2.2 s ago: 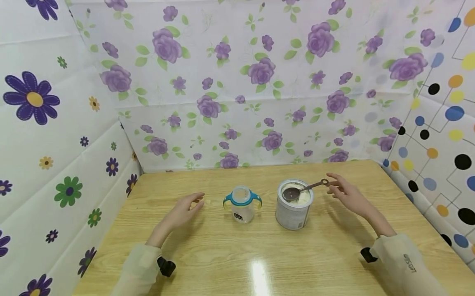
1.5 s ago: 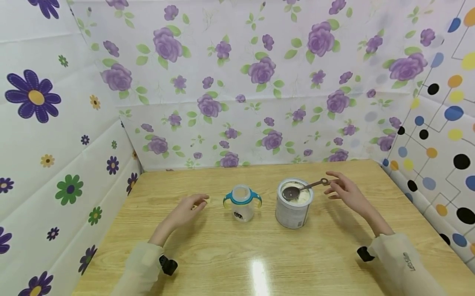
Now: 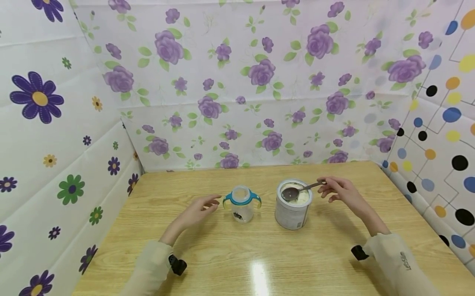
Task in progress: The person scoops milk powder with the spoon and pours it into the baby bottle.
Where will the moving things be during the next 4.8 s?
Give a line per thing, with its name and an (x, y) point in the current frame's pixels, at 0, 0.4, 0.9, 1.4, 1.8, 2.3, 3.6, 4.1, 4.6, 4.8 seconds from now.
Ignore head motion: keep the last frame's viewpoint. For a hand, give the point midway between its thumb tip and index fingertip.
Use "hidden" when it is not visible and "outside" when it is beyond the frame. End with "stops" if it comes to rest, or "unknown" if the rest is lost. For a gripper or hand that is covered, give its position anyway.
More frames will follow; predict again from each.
left hand: (218, 199) (222, 198) (224, 199) (228, 197) stops

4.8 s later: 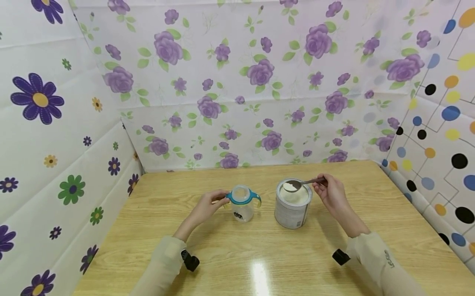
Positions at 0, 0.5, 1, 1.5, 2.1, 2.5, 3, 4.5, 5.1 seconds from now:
dark brown long-handled spoon: (305, 183) (304, 180) (301, 180) (298, 179) (292, 177) (288, 175) (284, 176) (275, 175) (270, 177)
right hand: (315, 174) (314, 172) (311, 170) (310, 168) (304, 167) (300, 166) (297, 166) (288, 166) (282, 167)

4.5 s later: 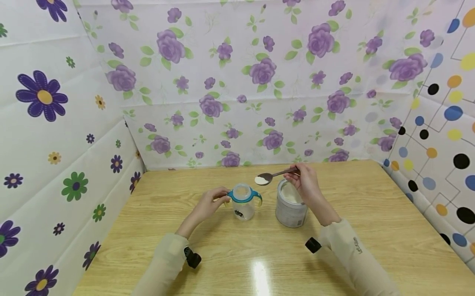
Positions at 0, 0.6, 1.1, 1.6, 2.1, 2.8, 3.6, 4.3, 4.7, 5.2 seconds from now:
dark brown long-handled spoon: (276, 174) (271, 176) (268, 177) (264, 178) (260, 178) (255, 181) (254, 184) (254, 185) (256, 183) (257, 180)
right hand: (289, 165) (284, 166) (279, 166) (275, 167) (270, 168) (259, 171) (257, 179) (257, 180) (261, 177) (264, 172)

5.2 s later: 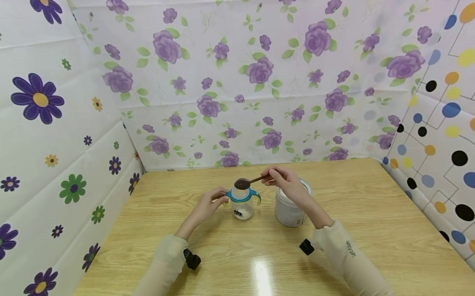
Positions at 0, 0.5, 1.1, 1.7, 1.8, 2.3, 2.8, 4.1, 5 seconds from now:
dark brown long-handled spoon: (255, 180) (259, 179) (263, 179) (268, 178) (269, 177) (275, 177) (280, 176) (294, 175) (301, 175)
right hand: (262, 172) (267, 169) (272, 167) (278, 165) (278, 164) (285, 163) (290, 162) (306, 160) (310, 160)

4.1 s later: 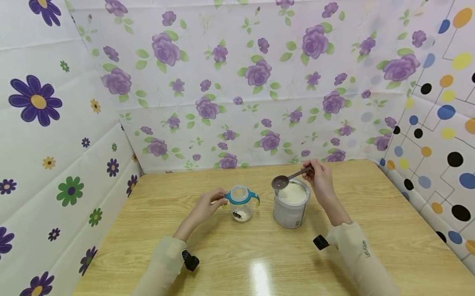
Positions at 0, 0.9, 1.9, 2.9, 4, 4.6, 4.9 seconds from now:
dark brown long-handled spoon: (292, 176) (300, 177) (293, 181) (291, 185) (300, 182) (298, 181) (296, 178)
right hand: (304, 161) (309, 161) (292, 169) (291, 173) (309, 166) stops

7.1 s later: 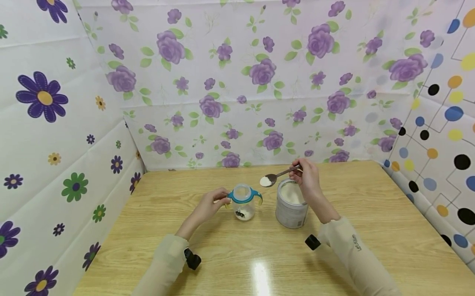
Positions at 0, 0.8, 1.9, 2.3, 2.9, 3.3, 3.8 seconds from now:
dark brown long-handled spoon: (281, 174) (275, 174) (265, 176) (260, 178) (256, 179) (254, 181) (253, 183)
right hand: (292, 161) (286, 161) (275, 163) (270, 164) (259, 170) (256, 173) (253, 178)

